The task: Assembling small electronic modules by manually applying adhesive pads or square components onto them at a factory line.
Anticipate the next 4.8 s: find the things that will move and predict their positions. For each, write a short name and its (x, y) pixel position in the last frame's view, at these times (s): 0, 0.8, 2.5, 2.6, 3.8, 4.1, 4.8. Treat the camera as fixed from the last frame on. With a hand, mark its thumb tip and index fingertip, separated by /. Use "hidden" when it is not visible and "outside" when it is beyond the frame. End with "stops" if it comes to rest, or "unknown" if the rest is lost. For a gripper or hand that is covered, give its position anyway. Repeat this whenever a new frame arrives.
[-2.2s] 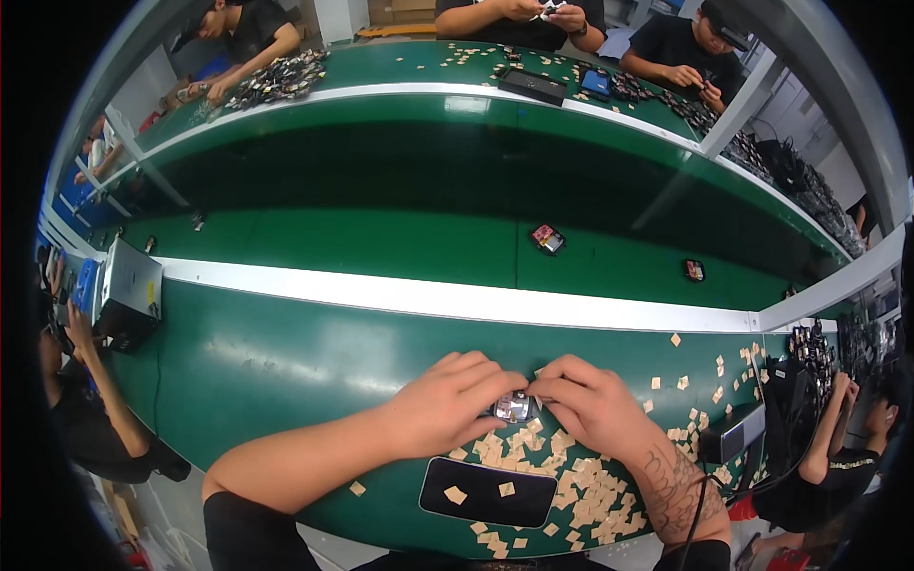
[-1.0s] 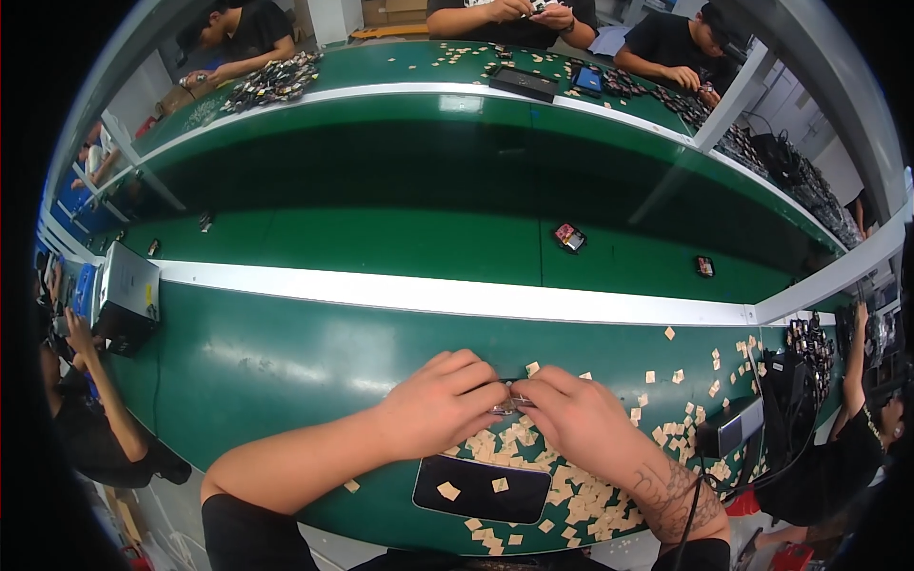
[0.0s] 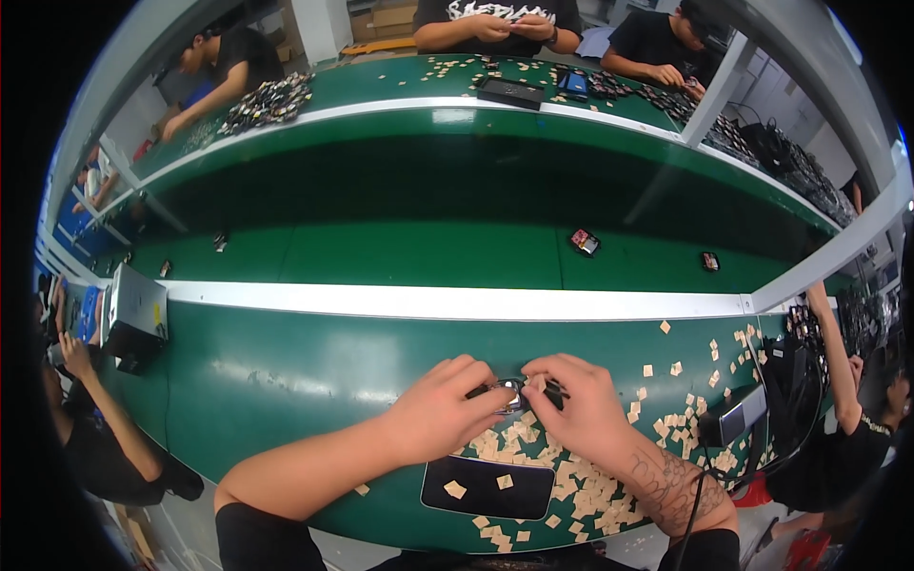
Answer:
metal tweezers: (550, 387) (537, 392) hidden hidden (530, 411) (547, 401) (551, 386)
small black electronic module: (508, 395) (524, 403) (444, 248) stops
small black electronic module: (221, 241) (221, 241) (315, 229) (343, 240) (505, 399) (504, 398) (496, 392)
left hand: (496, 421)/(508, 400) (496, 415)/(515, 390) (295, 226)/(306, 222) (319, 237)/(331, 232) (517, 427)/(537, 367) (517, 430)/(526, 382) (503, 421)/(511, 376)
right hand: (527, 392)/(525, 375) (516, 396)/(515, 381) (532, 361)/(525, 343) (532, 359)/(526, 342) (551, 416)/(552, 407) (543, 407)/(546, 398) (532, 396)/(530, 382)

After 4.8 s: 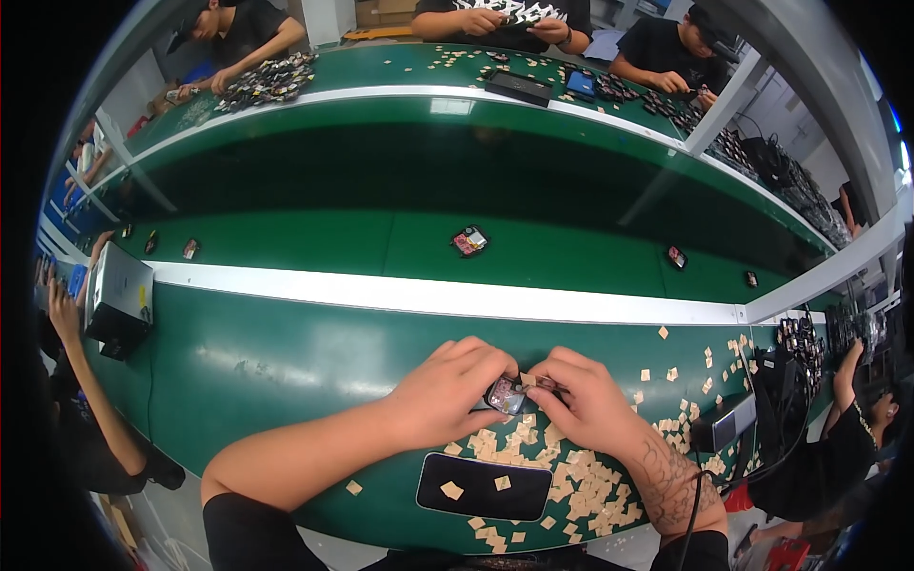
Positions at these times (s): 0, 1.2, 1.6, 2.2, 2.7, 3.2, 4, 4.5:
metal tweezers: (550, 387) (531, 393) (544, 397) (543, 390) (531, 386) hidden hidden (522, 388)
small black electronic module: (506, 394) (508, 391) (510, 399) (523, 396) (522, 397) (391, 234) (494, 241) (494, 241)
small black electronic module: (190, 248) (190, 248) (190, 248) (190, 248) (190, 248) (190, 248) (538, 412) (480, 406)
left hand: (500, 421)/(511, 376) (491, 414)/(503, 397) (499, 416)/(508, 389) (498, 415)/(505, 380) (498, 397)/(499, 370) (383, 237)/(377, 209) (464, 380)/(486, 348) (488, 408)/(503, 368)
right hand: (531, 396)/(529, 382) (528, 400)/(521, 382) (521, 401)/(520, 383) (523, 389)/(522, 372) (518, 394)/(519, 373) (563, 354)/(550, 343) (540, 382)/(521, 364) (534, 400)/(516, 385)

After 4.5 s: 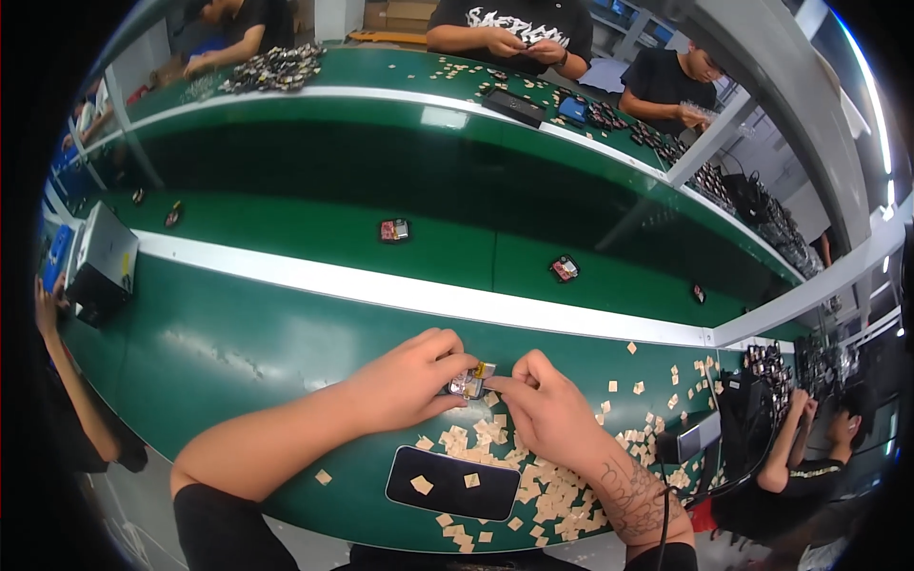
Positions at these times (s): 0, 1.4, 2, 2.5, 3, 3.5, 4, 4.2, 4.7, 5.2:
metal tweezers: (496, 388) (519, 401) (534, 403) (515, 408) (515, 404) (514, 393) (515, 384) (536, 370) (533, 388) hidden
small black electronic module: (468, 380) (479, 384) (480, 391) (484, 383) (493, 383) (510, 389) (504, 379) (453, 290) (434, 237) (434, 237)
small black electronic module: (173, 214) (173, 214) (173, 214) (173, 214) (173, 214) (173, 214) (173, 214) (173, 214) (173, 214) (358, 259)
left hand: (461, 406)/(478, 368) (462, 424)/(475, 409) (449, 421)/(474, 410) (457, 422)/(476, 402) (467, 419)/(476, 391) (464, 420)/(476, 392) (468, 395)/(473, 379) (423, 296)/(421, 277) (254, 230)/(244, 187) (343, 269)/(353, 239)
right hand: (507, 401)/(490, 384) (515, 409)/(500, 386) (518, 410)/(506, 391) (502, 413)/(493, 388) (493, 407)/(490, 389) (492, 392)/(492, 382) (487, 398)/(492, 385) (497, 381)/(512, 361) (518, 379)/(515, 376) (511, 374)/(499, 358)

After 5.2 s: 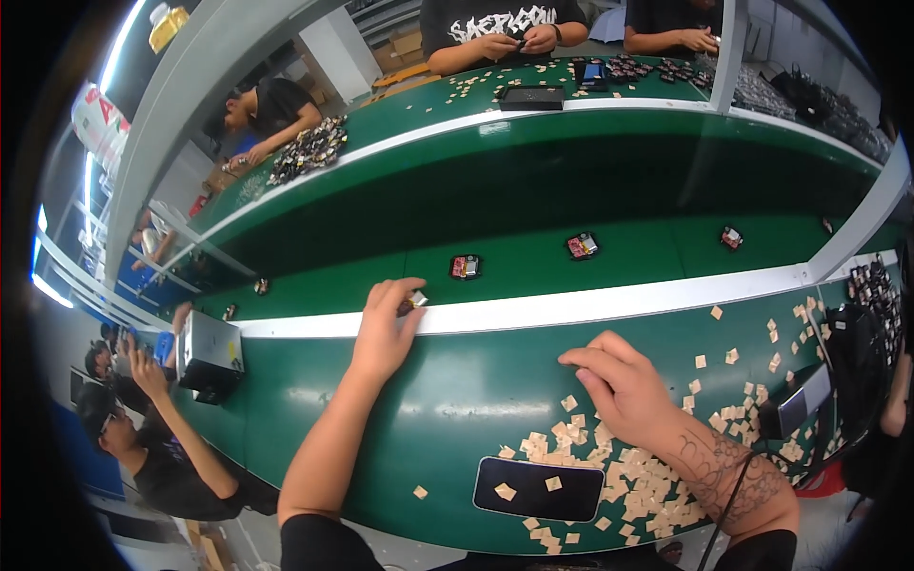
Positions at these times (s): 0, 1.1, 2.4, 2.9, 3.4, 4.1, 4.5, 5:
metal tweezers: hidden hidden hidden hidden (577, 404) (591, 394) (606, 386) (594, 384)
small black electronic module: (411, 303) (507, 393) (547, 400) (599, 408) (520, 398) (521, 400) (535, 408) (542, 404)
left hand: (417, 309)/(416, 282) (545, 426)/(558, 379) (517, 425)/(528, 395) (526, 421)/(544, 398) (541, 430)/(541, 405) (547, 427)/(546, 395) (549, 428)/(543, 409) (545, 422)/(537, 402)
right hand: (582, 373)/(566, 360) (585, 413)/(566, 401) (554, 403)/(550, 384) (563, 413)/(559, 396) (565, 412)/(554, 391) (572, 401)/(563, 380) (564, 404)/(559, 392) (553, 400)/(550, 386)

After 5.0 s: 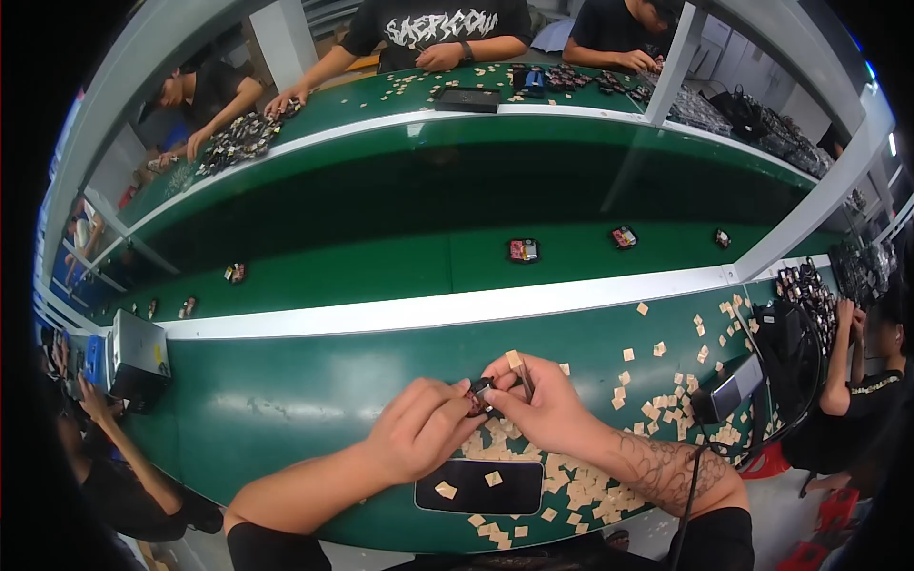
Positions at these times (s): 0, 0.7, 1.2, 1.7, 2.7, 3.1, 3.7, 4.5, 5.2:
metal tweezers: (524, 380) (521, 378) (537, 361) (531, 364) (529, 380) hidden hidden (527, 385) (512, 389)
small black electronic module: (480, 397) (475, 380) (345, 252) stops
small black electronic module: (236, 271) (236, 271) (236, 271) (255, 269) (443, 389) (437, 387) (464, 388) stops
left hand: (478, 419)/(469, 398) (459, 391)/(447, 374) (356, 250)/(350, 236) (279, 277)/(263, 247) (468, 411)/(481, 354) (483, 406)/(492, 352) (487, 414)/(495, 371) (485, 415)/(490, 385) (484, 415)/(486, 394)
right hand: (483, 396)/(480, 383) (495, 395)/(481, 366) (511, 378)/(501, 345) (506, 378)/(497, 353) (518, 379)/(516, 376) (525, 398)/(511, 385) (519, 401)/(513, 388) (510, 391)/(504, 376) (509, 399)/(491, 382)

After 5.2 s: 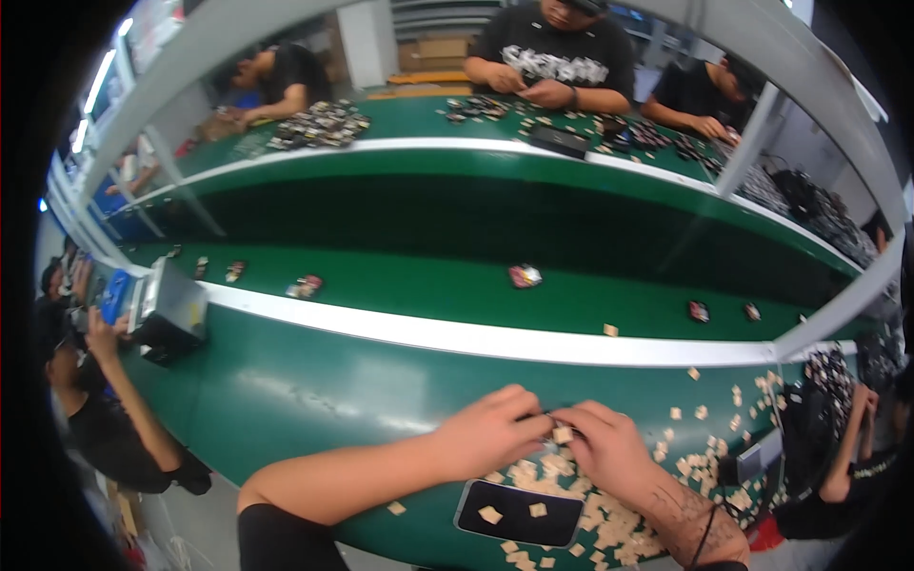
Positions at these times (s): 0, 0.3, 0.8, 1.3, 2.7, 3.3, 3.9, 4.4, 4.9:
metal tweezers: (571, 430) (589, 434) (583, 431) (583, 436) hidden hidden hidden (563, 425) (590, 418)
small black electronic module: (548, 428) (553, 440) (551, 431) (550, 435) (520, 285) (552, 285) stops
small black electronic module: (306, 287) (306, 287) (306, 287) (306, 287) (306, 287) (409, 295) (518, 425) (557, 412) (546, 414)
left hand: (537, 450)/(545, 430) (545, 452)/(551, 429) (539, 449)/(548, 419) (540, 451)/(549, 421) (514, 284)/(510, 265) (405, 305)/(404, 268) (517, 422)/(537, 368) (528, 432)/(561, 394) (530, 433)/(553, 399)
right hand: (566, 438)/(554, 420) (575, 438)/(566, 419) (571, 435)/(559, 416) (569, 436)/(556, 420) (597, 396)/(595, 387) (592, 399)/(584, 393) (609, 396)/(596, 382) (581, 432)/(576, 422) (580, 427)/(578, 411)

